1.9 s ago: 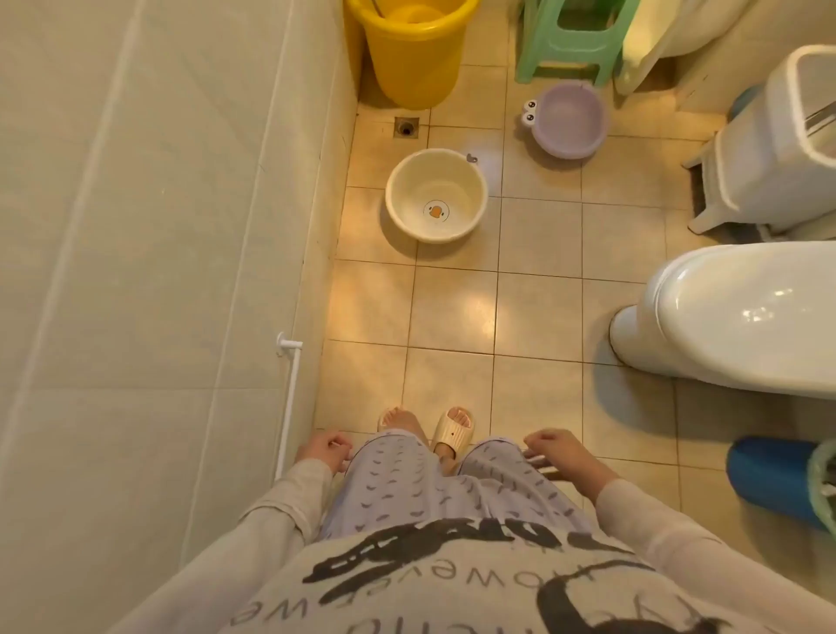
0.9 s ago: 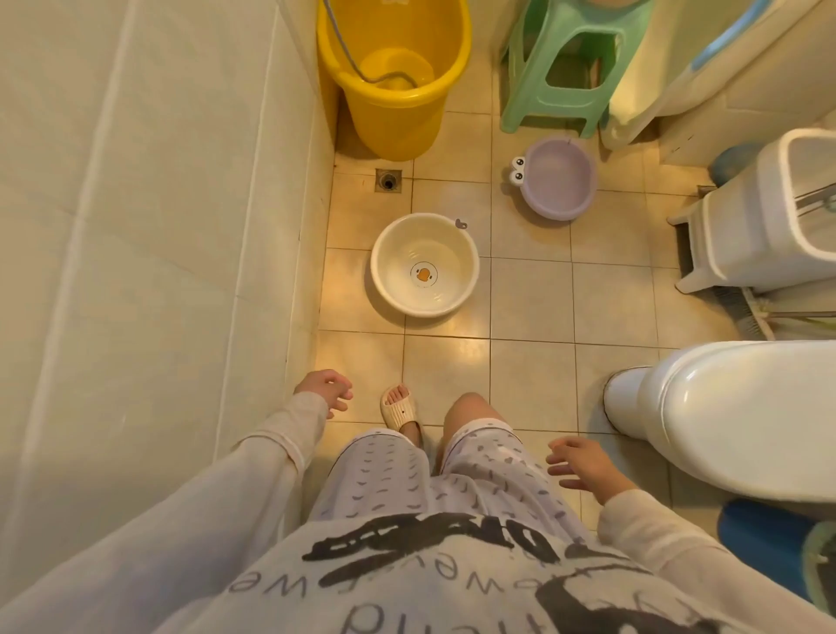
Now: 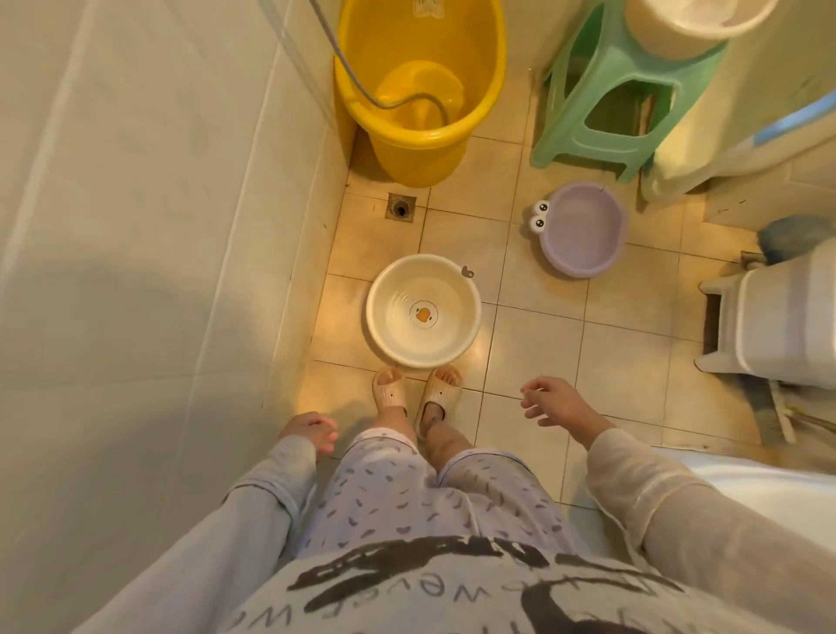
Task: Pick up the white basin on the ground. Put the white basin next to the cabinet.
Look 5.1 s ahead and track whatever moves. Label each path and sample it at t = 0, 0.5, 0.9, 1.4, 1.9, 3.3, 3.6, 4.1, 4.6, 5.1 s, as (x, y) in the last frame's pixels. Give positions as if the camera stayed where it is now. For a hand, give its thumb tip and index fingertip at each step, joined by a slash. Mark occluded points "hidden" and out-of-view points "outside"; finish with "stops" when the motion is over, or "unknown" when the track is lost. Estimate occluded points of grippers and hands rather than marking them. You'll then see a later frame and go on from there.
white basin with duck print: (423, 311) (423, 311) (423, 311) (425, 303) (420, 313) (542, 381) (527, 458) outside outside outside
left hand: (326, 427)/(333, 431) (365, 358)/(369, 364) (375, 334)/(379, 339) (376, 322)/(370, 321) (353, 331)/(350, 328) (480, 288)/(486, 278) (527, 348)/(532, 339) (549, 575)/(557, 570) outside outside
right hand: (529, 394)/(521, 395) (528, 380)/(522, 384) (481, 341)/(481, 344) (472, 333)/(480, 326) (485, 336)/(490, 328) (583, 489)/(607, 480) (503, 573)/(526, 579) outside outside outside

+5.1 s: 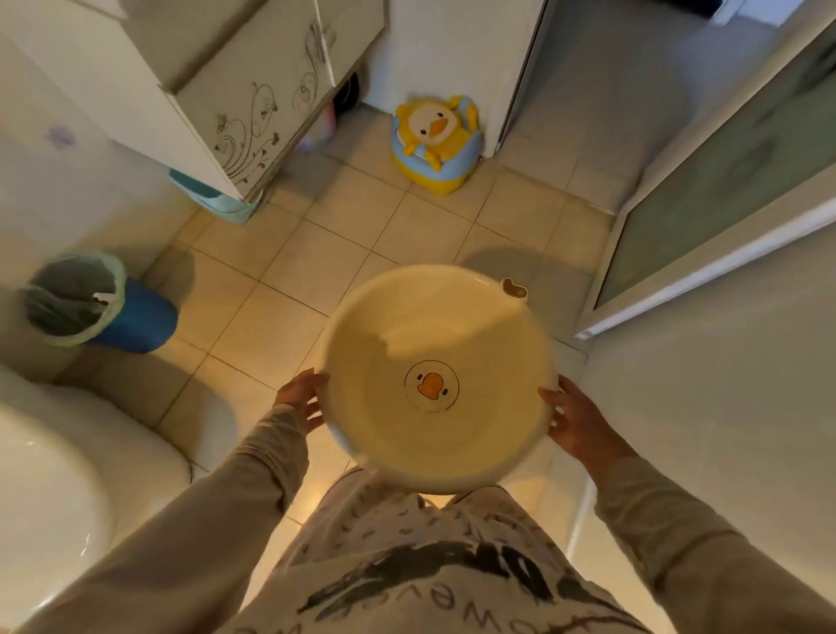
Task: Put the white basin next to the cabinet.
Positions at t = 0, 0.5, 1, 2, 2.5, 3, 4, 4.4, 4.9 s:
white basin with duck print: (436, 379) (459, 273) (495, 196) (430, 145) (430, 170) (406, 205) (326, 196) stops
left hand: (330, 377)/(326, 368) (368, 241)/(367, 240) (432, 188)/(437, 183) (379, 147)/(379, 156) (405, 181)/(404, 198) (383, 220)/(381, 225) (313, 214)/(309, 222) (349, 218)/(350, 220) (420, 200)/(421, 192)
right hand: (536, 392)/(537, 372) (552, 266)/(555, 256) (584, 138)/(573, 135) (479, 62)/(467, 64) (453, 87)/(446, 92) (426, 145)/(421, 149) (359, 163)/(356, 157) (390, 170)/(389, 174) (459, 127)/(455, 131)

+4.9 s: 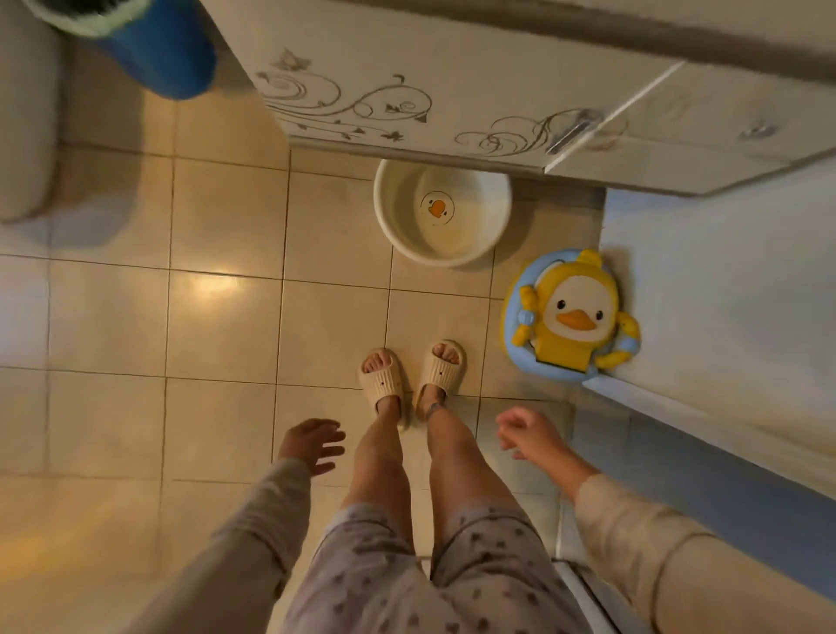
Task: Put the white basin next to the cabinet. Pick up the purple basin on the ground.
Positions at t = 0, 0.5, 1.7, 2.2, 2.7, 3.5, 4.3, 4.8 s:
left hand: (333, 432)/(343, 433) (215, 494)/(222, 482) outside outside outside outside outside outside
right hand: (504, 428)/(494, 423) (563, 399)/(554, 402) (195, 372)/(208, 370) outside outside outside outside outside

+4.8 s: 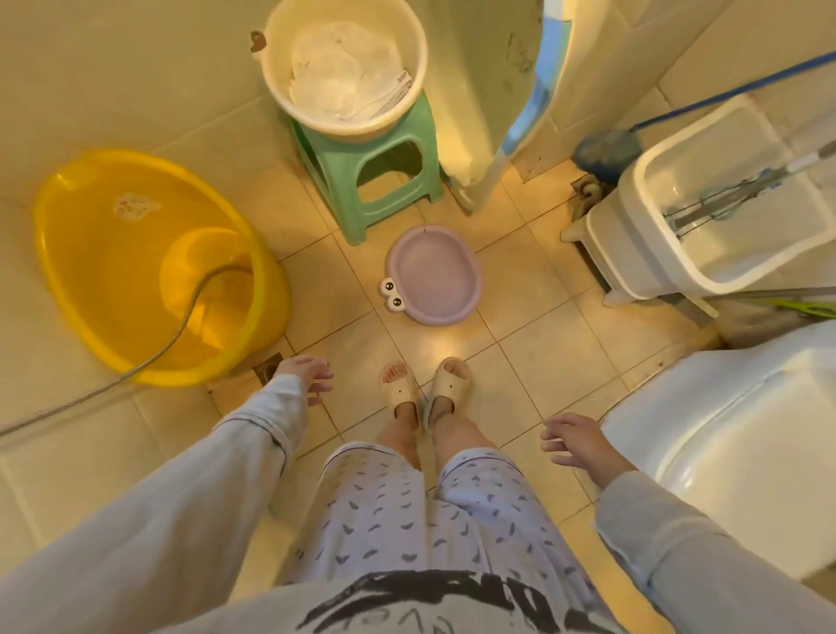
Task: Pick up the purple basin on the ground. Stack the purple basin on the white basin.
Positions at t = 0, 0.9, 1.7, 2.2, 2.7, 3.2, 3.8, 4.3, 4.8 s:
purple basin with cartoon eyes: (434, 275) (434, 275) (448, 300) (455, 321) (485, 389) (561, 597) outside outside outside
left hand: (325, 365)/(325, 362) (390, 276)/(380, 275) (386, 307)/(382, 305) (363, 310)/(358, 307) (416, 314)/(416, 313) (583, 493)/(587, 479) outside outside outside
right hand: (549, 428)/(544, 424) (475, 313)/(485, 309) (513, 327)/(518, 316) (550, 354)/(558, 341) (539, 480)/(557, 470) outside outside outside outside

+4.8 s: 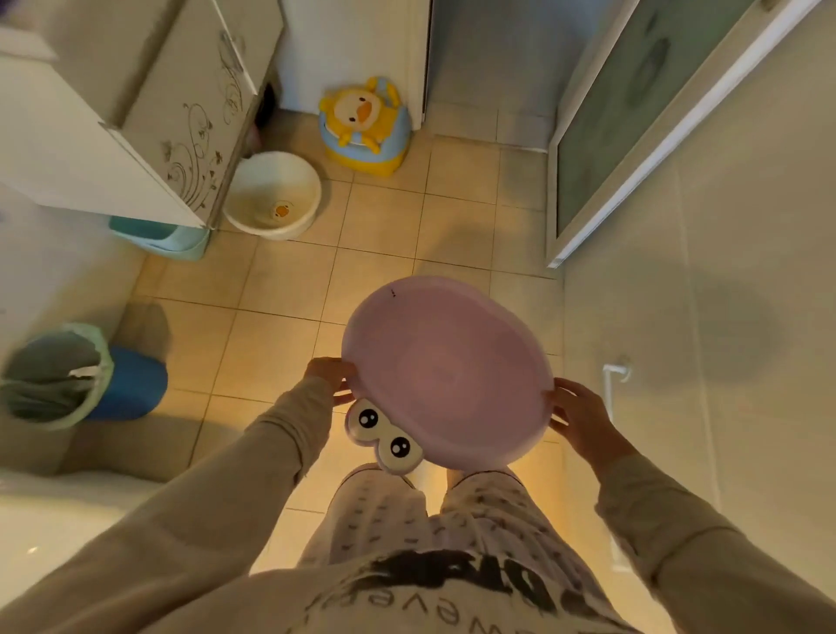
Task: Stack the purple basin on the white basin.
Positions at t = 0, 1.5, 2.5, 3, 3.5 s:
purple basin with cartoon eyes: (448, 373) (343, 69) (344, 122) (290, 160) (268, 187)
left hand: (359, 376)/(359, 365) (298, 126)/(292, 116) (347, 163)/(349, 180) (293, 200)/(290, 198) (269, 221)/(258, 227)
right hand: (543, 397)/(544, 380) (406, 57)/(406, 61) (361, 97)/(356, 101) (306, 141)/(297, 136) (292, 167)/(285, 161)

